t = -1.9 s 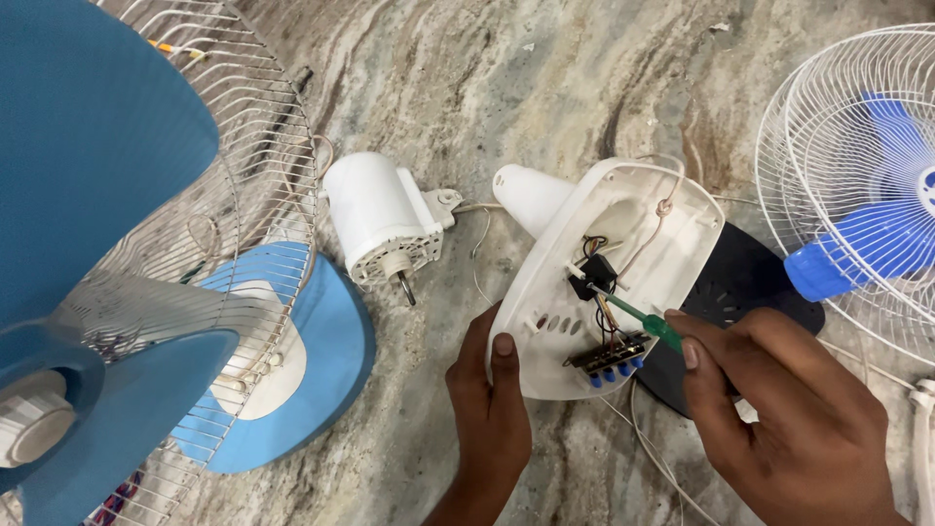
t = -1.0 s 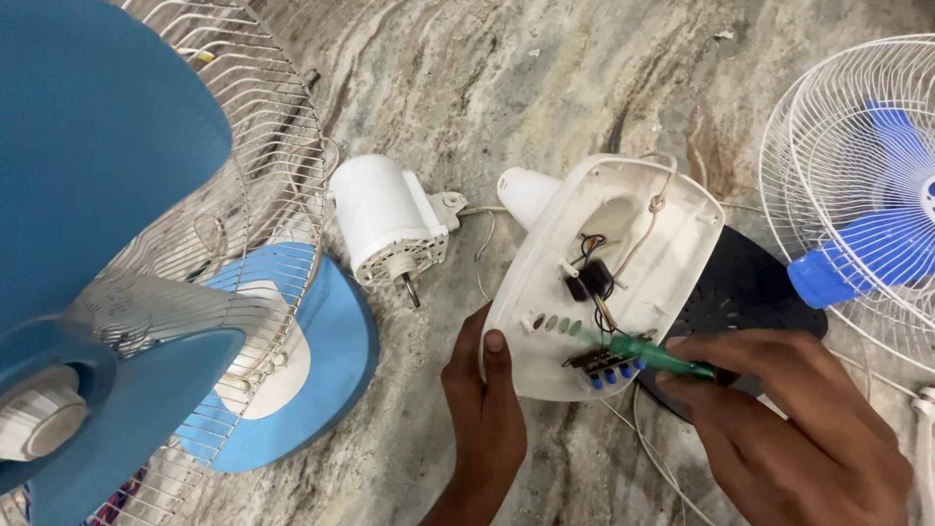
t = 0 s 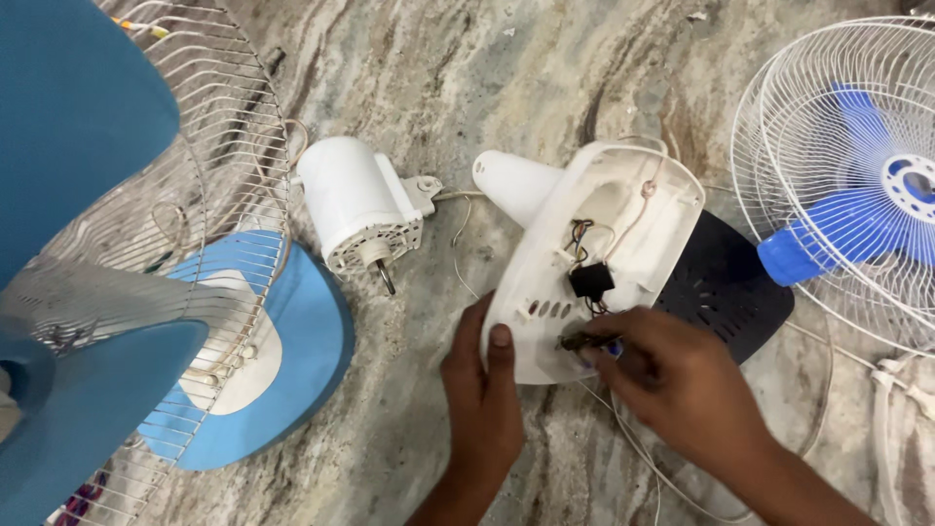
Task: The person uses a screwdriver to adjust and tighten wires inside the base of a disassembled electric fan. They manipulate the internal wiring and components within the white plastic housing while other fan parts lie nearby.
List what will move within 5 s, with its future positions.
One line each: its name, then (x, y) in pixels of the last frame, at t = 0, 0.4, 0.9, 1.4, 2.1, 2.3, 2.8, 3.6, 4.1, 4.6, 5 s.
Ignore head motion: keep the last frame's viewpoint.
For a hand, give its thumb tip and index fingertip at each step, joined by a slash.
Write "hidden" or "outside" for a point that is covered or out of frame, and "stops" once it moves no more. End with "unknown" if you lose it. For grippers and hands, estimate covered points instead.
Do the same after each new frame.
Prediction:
white plastic fan base housing: (592, 260) (609, 258) (606, 255) (612, 259) (623, 265) (600, 264) (613, 252) (609, 242) (605, 241) (600, 249) (495, 282)
green-handled screwdriver: hidden hidden hidden hidden (670, 330) (666, 339) (618, 385) hidden hidden (696, 311) (903, 227)
switch assembly with blue buttons: (592, 340) (584, 346) hidden hidden (627, 324) (615, 339) (626, 319) stops
left hand: (499, 323)/(509, 295) (543, 327)/(543, 296) (551, 329)/(547, 295) (553, 333)/(551, 300) (555, 351)/(494, 304) (546, 342)/(533, 307) (558, 343)/(546, 318) (557, 340)/(543, 308) (552, 339)/(543, 310) (554, 341)/(543, 314) (467, 365)/(449, 339)
right hand: (599, 368)/(596, 334) (586, 368)/(593, 342) (585, 363)/(586, 339) (588, 367)/(594, 351) (639, 317)/(644, 291) (644, 332)/(642, 309) (593, 398)/(583, 350) (583, 379)/(576, 366) (587, 378)/(582, 363) (643, 297)/(645, 277) (801, 213)/(806, 207)

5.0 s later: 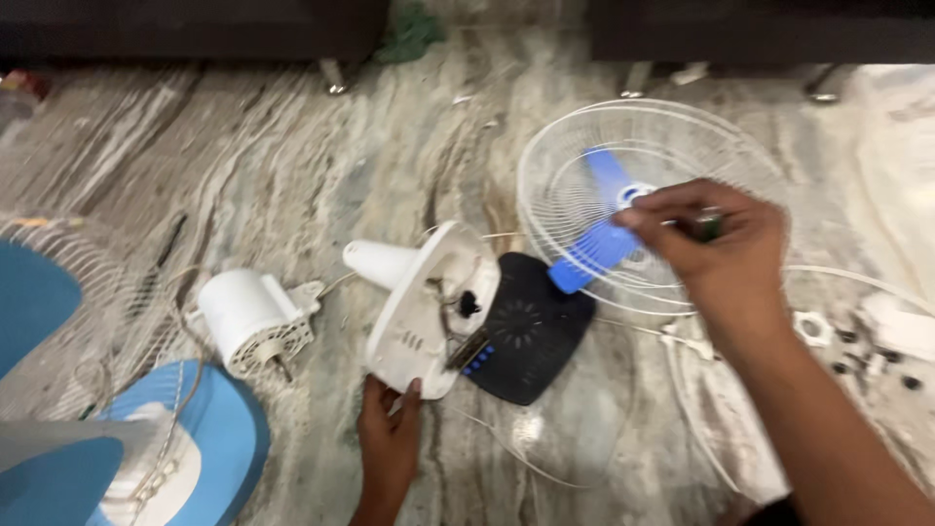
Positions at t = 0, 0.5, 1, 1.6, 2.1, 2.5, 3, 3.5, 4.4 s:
white plastic fan base housing: (431, 307) (377, 324) (398, 273) (460, 258) (483, 282) (485, 278) (482, 266) (497, 263) (500, 257)
green-handled screwdriver: (707, 224) (763, 314) (777, 278) (677, 304) (581, 329) (590, 313) (588, 304) (584, 323) (576, 322)
switch assembly with blue buttons: (470, 352) (470, 352) (470, 352) (516, 317) (526, 344) (525, 329) (509, 316) (512, 306) (514, 305)
left hand: (414, 387)/(396, 365) (361, 387)/(353, 371) (391, 350)/(385, 332) (455, 360)/(440, 321) (471, 359)/(458, 313) (475, 368)/(462, 314) (469, 378)/(452, 317) (489, 373)/(462, 324) (491, 375)/(464, 321)
right hand: (636, 221)/(642, 215) (744, 323)/(743, 318) (741, 285)/(742, 269) (525, 342)/(518, 289) (531, 346)/(531, 313) (542, 308)/(550, 333) (539, 308)/(536, 309) (527, 333)/(524, 293) (532, 335)/(525, 285)

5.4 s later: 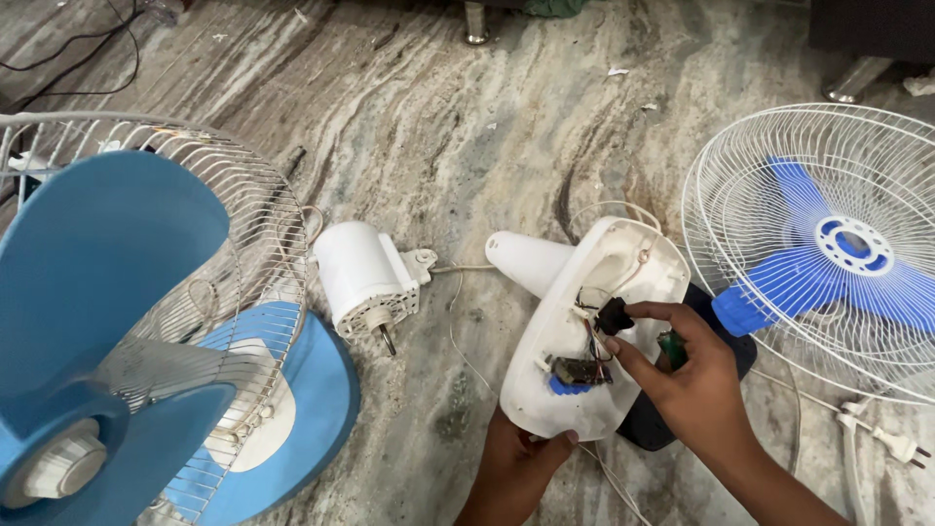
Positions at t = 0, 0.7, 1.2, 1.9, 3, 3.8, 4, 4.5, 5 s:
white plastic fan base housing: (592, 326) (595, 334) (591, 331) (590, 324) (587, 315) (597, 317) (590, 311) stops
green-handled screwdriver: (671, 349) (687, 347) (692, 344) (699, 335) (625, 389) (640, 371) (669, 353) (649, 360) (659, 356)
switch assembly with blue buttons: (579, 374) (579, 374) (579, 374) (579, 374) (571, 368) (582, 363) (610, 338) (611, 346) (595, 346)
black box capacitor: (614, 316) (626, 321) (642, 312) (630, 311) (608, 310) stops
left hand: (573, 435)/(549, 376) (574, 446)/(554, 382) (567, 437)/(550, 386) (564, 426)/(547, 381) (571, 430)/(562, 393) (583, 433)/(559, 376) (576, 424)/(552, 376) stops
right hand: (612, 349)/(629, 316) (650, 329)/(641, 334) (668, 310)/(657, 326) (651, 321)/(648, 317) (578, 386)/(583, 351) (589, 383)/(610, 363) (615, 352)/(619, 324) (623, 361)/(596, 341) (601, 370)/(606, 341)

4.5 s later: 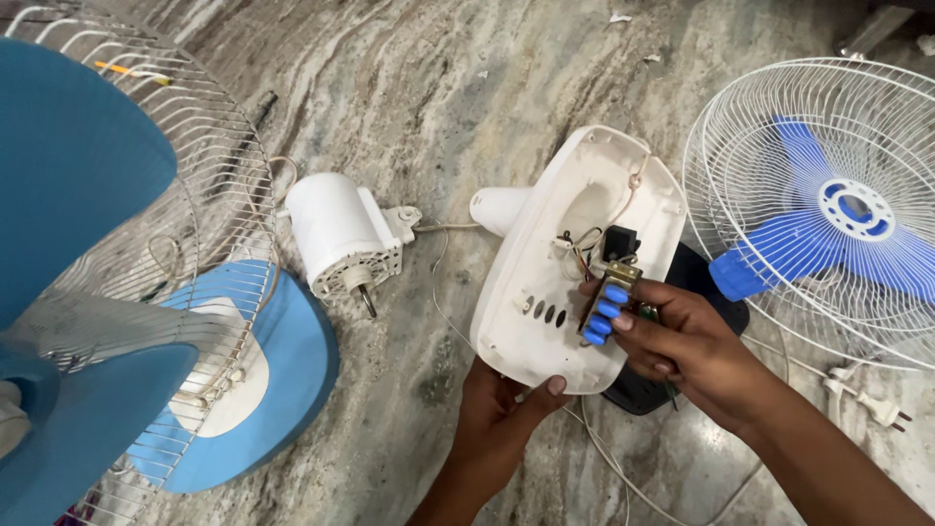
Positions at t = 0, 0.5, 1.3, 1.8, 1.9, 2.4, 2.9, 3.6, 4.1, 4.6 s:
white plastic fan base housing: (577, 260) (583, 262) (594, 275) (597, 272) (599, 271) (545, 255) (572, 269) stops
green-handled screwdriver: (650, 319) (659, 314) (625, 347) (635, 333) (630, 344) (675, 322) (689, 284) (697, 339) (614, 374) (639, 333)
switch assembly with blue buttons: (609, 304) (591, 304) (575, 330) (578, 321) (579, 321) (637, 273) (558, 355) (558, 355) (558, 355) (598, 344)
left hand: (558, 382)/(535, 330) (568, 385)/(539, 335) (578, 400)/(554, 346) (577, 395)/(557, 341) (578, 391)/(559, 345) (508, 357)/(477, 309) (475, 329)/(451, 287) (402, 304)/(405, 295) (494, 370)/(459, 325) (501, 355)/(451, 317)
right hand: (622, 320)/(592, 298) (597, 329)/(603, 299) (565, 362)/(577, 312) (570, 356)/(576, 306) (581, 352)/(580, 303) (662, 279)/(625, 268) (681, 249)/(662, 230) (719, 315)/(701, 301) (588, 377)/(587, 376) (614, 325)/(631, 311)

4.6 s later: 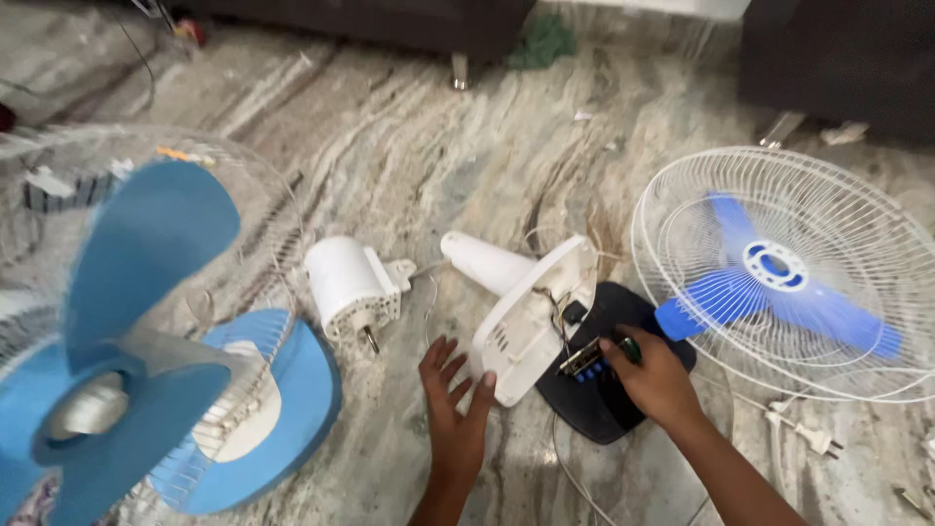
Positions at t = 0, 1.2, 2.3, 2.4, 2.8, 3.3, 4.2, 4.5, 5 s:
white plastic fan base housing: (533, 314) (533, 314) (533, 314) (533, 314) (533, 314) (567, 291) (566, 276) (570, 279) (554, 281)
green-handled screwdriver: (630, 349) (664, 327) (647, 337) (648, 339) (638, 331) (617, 345) (612, 358) (611, 362) (602, 375)
switch assembly with blue buttons: (584, 361) (601, 362) (597, 344) (601, 350) (593, 329) (554, 330) (547, 329) (550, 333) (533, 339)
left hand: (491, 371)/(443, 335) (606, 395)/(579, 349) (586, 375)/(586, 327) (598, 397)/(578, 336) (539, 353)/(473, 276) (518, 351)/(510, 310) (531, 353)/(528, 311) (527, 357)/(526, 318) (518, 347)/(506, 335)
right hand: (604, 342)/(621, 328) (609, 338)/(626, 332) (605, 359)/(593, 349) (613, 369)/(604, 353) (592, 349)/(590, 312) (565, 358)/(574, 313) (567, 364)/(567, 313) (563, 365)/(565, 315) (553, 391)/(547, 321)

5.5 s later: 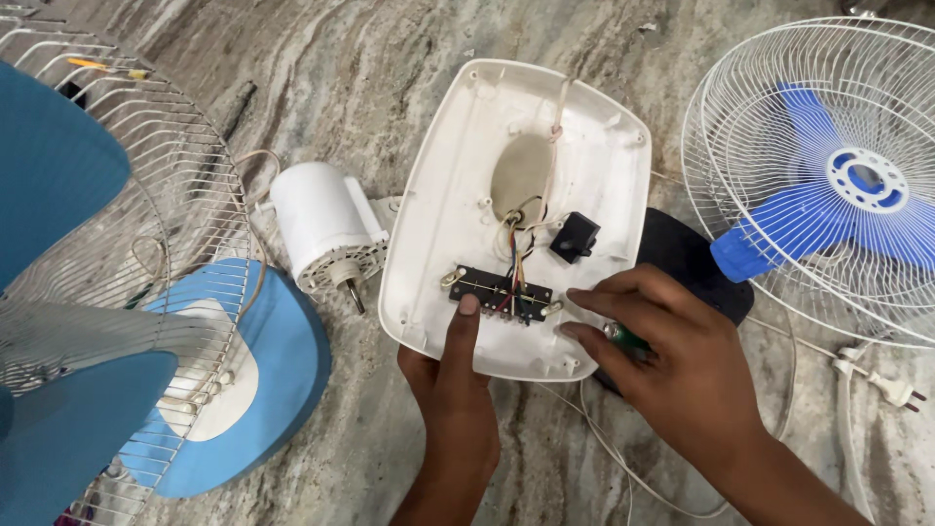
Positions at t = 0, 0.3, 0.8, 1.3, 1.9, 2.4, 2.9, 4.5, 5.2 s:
white plastic fan base housing: (516, 222) (529, 226) (532, 224) (536, 225) (566, 236) (571, 234) (580, 242) (534, 246) (519, 248)
green-handled screwdriver: (625, 338) (622, 340) (614, 344) (620, 343) (594, 363) (579, 365) (594, 372) hidden outside
switch assembly with blue buttons: (501, 295) (512, 297) (515, 295) (518, 296) (538, 307) (544, 305) (550, 314) (522, 304) (510, 304)
left hand: (470, 308)/(451, 278) (476, 308)/(462, 281) (493, 309)/(461, 282) (518, 318)/(471, 283) (540, 332)/(524, 305) (536, 328)/(527, 304) (503, 326)/(515, 325) (482, 304)/(461, 278) (469, 306)/(447, 280)
right hand: (575, 338)/(576, 298) (595, 336)/(574, 302) (606, 340)/(579, 304) (604, 343)/(582, 305) (560, 346)/(539, 302) (578, 355)/(532, 297) (553, 342)/(540, 301) outside outside

